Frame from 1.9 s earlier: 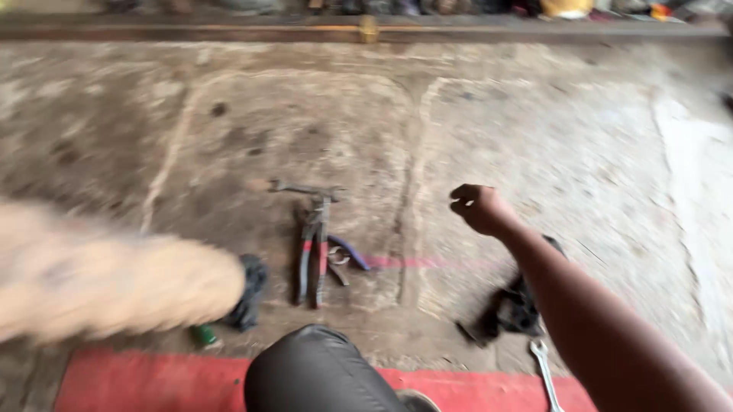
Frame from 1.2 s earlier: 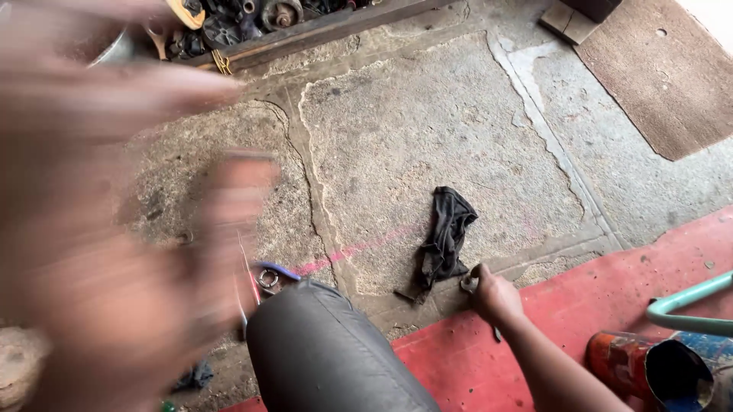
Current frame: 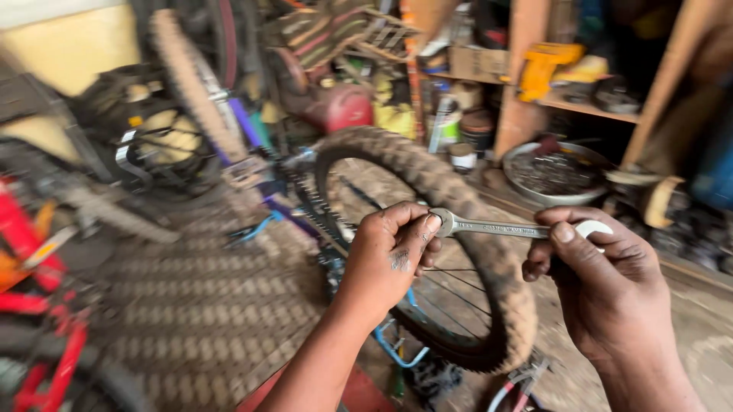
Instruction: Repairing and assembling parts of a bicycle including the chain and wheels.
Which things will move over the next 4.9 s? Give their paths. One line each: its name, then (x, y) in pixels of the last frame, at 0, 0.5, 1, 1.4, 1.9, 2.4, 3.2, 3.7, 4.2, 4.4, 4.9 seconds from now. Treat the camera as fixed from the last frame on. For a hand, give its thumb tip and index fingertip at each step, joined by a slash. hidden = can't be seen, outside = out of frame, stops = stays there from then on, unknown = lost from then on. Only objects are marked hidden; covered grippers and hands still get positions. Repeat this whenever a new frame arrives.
silver open-end wrench: (515, 230) (392, 181) (372, 193) (347, 201) (369, 265) (422, 287) (408, 301) (370, 242) hidden hidden hidden
long offset ring spanner: hidden (327, 249) (341, 265) (398, 335) (387, 320) stops
purple and blue bicycle: (332, 235) (332, 235) (332, 235) (332, 235) (247, 221) (322, 220) (318, 224) (312, 224) (309, 220) (299, 226) (301, 223)
left hand: (437, 219)/(441, 232) (305, 223)/(297, 214) (331, 270)/(318, 260) (387, 331)/(382, 343) (297, 201)/(282, 181) (325, 201)/(308, 180) (323, 197)/(316, 186) (319, 195)/(311, 186) (305, 196)/(300, 181) (308, 215)/(297, 199) (315, 234)/(323, 205)
right hand: (563, 230)/(551, 218) (411, 176)/(412, 185) (407, 187)/(407, 187) (379, 196)/(385, 199) (387, 278)/(388, 275) (435, 300)/(435, 289) (417, 315)/(415, 302) (370, 241)/(374, 239) (423, 338)/(429, 340) (423, 357)/(427, 347) (376, 334)/(383, 317)

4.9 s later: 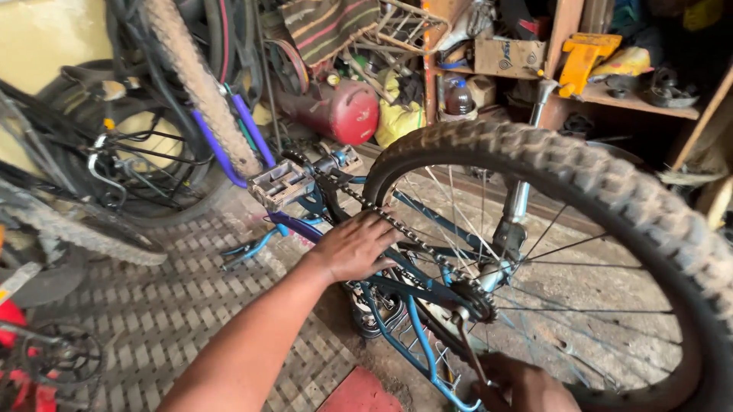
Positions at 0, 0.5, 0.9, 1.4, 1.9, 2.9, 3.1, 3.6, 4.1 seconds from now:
long offset ring spanner: (479, 368) (468, 366) (457, 375) (512, 356) (463, 276) (469, 373) (527, 341) (535, 320) (497, 370)
purple and blue bicycle: (372, 252) (361, 240) (352, 233) stops
left hand: (392, 266)/(397, 230) (398, 250)/(404, 236) (389, 238)/(405, 242) (397, 229)/(397, 241) stops
right hand: (479, 390)/(478, 364) (460, 357)/(468, 359) (450, 372)/(459, 371) (465, 338)/(485, 358) (446, 295)/(456, 290) (444, 357)/(450, 355) (492, 334)/(509, 341) (504, 325)/(506, 317) (479, 361)/(484, 373)

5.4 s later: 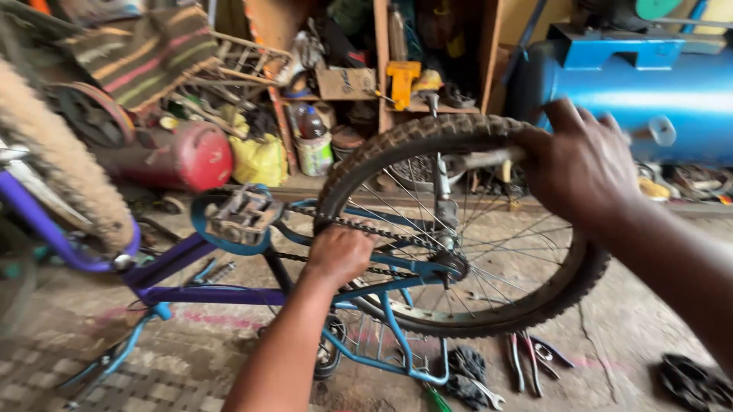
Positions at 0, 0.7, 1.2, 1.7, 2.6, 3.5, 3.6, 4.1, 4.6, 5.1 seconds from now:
long offset ring spanner: (555, 147) (492, 160) (499, 174) (494, 191) (515, 166) (501, 190) (509, 192) (584, 331) (568, 313) (547, 301)
purple and blue bicycle: (321, 263) (304, 267) (292, 274) (285, 284) (302, 276) (302, 278) (306, 272) (306, 270) (295, 269) (306, 273)
left hand: (374, 237)/(357, 257) (225, 217)/(224, 185) (190, 232)/(157, 182) (138, 159)/(69, 134) (282, 283)/(258, 288) (323, 257)/(281, 234) (312, 265)/(263, 245) (274, 300)/(250, 303) (267, 301)/(245, 299) (275, 258)/(254, 251)
right hand: (519, 161)/(510, 140) (481, 170)/(478, 120) (488, 176)/(486, 132) (477, 192)/(481, 146) (493, 179)/(504, 145) (505, 188)/(503, 130) (521, 192)/(512, 135) (559, 321)/(565, 313) (552, 310)/(557, 304) (503, 299)/(506, 292)

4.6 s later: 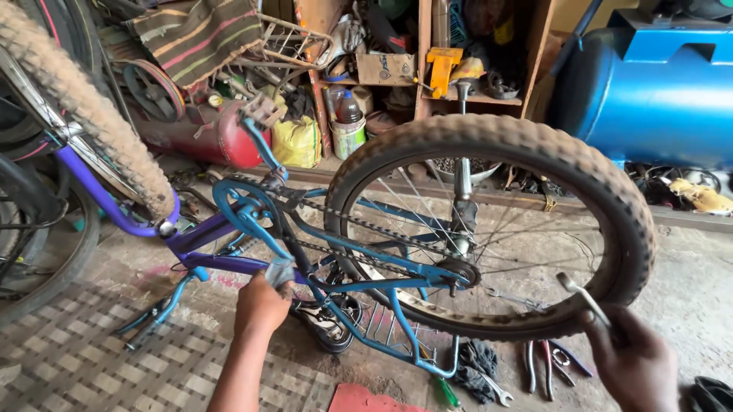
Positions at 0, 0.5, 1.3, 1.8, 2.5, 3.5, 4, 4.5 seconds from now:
long offset ring spanner: (607, 323) (580, 306) (506, 253) (522, 253) (584, 222) (578, 150) (577, 221) hidden
purple and blue bicycle: (321, 252) (327, 256) (321, 252) (322, 252) (328, 251) (364, 210) (338, 174) (315, 227)
left hand: (293, 280)/(273, 276) (298, 239)/(280, 230) (344, 236)/(313, 209) (349, 219)/(328, 218) (347, 221)/(329, 220) (364, 156)/(352, 184) (353, 143)/(342, 173) (361, 212)/(348, 214)
right hand: (589, 318)/(596, 311) (529, 300)/(534, 292) (477, 278)/(487, 279) (510, 276)/(527, 263) (528, 248)/(532, 235) (570, 135)/(560, 137) (556, 188)/(545, 185) unknown

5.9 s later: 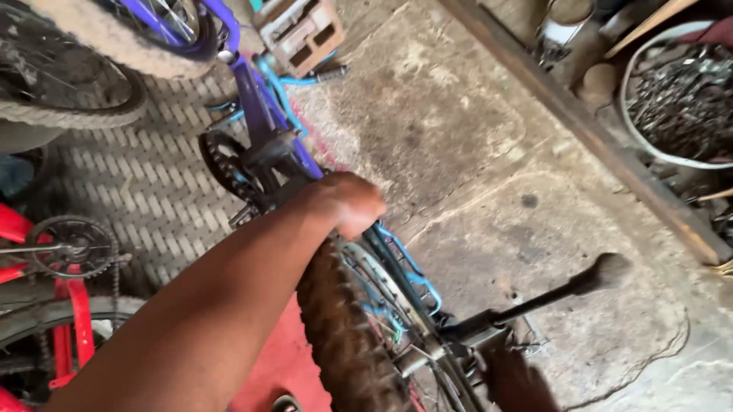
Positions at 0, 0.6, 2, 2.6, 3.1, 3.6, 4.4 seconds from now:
long offset ring spanner: hidden (490, 382) (508, 339) (487, 346) (505, 331) (494, 328) (512, 334)
purple and blue bicycle: (321, 223) (318, 220) (311, 213) (315, 210) stops
left hand: (339, 232)/(345, 227) (342, 229)/(348, 222) (337, 219)/(344, 210) (342, 220)/(352, 213) (337, 216)/(347, 208) (342, 215)/(353, 205) (344, 218)/(357, 209)

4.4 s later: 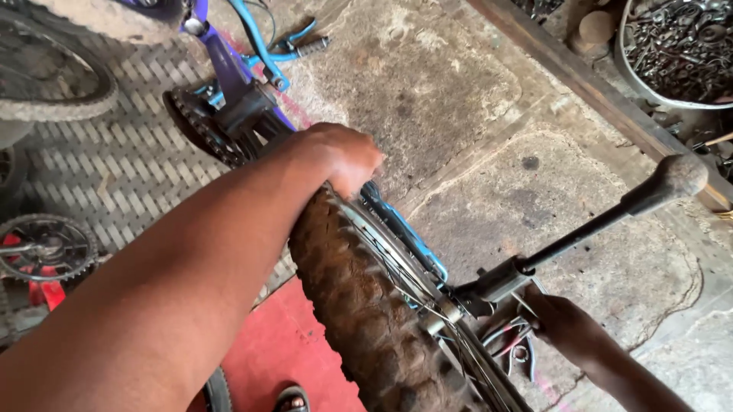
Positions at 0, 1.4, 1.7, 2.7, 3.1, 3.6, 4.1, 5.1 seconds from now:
long offset ring spanner: (529, 309) (503, 337) (505, 299) (482, 296) (484, 311) (519, 328) outside (557, 408)
purple and blue bicycle: (312, 181) (316, 175) (315, 177) (308, 171) (309, 187) (310, 179) (303, 179) (320, 229)
left hand: (343, 192)/(356, 182) (342, 190)/(349, 177) (343, 194)/(352, 180) (343, 191)/(360, 177) (339, 188)/(353, 175) (340, 185)/(353, 171) (339, 187)/(352, 156) (297, 223)/(281, 176)
right hand: (527, 298)/(522, 318) (514, 322)/(505, 327) (494, 274)/(481, 282) (469, 278)/(453, 285) (479, 301)/(473, 286) (513, 311)/(515, 329) outside/(464, 331) (422, 391)/(461, 313)

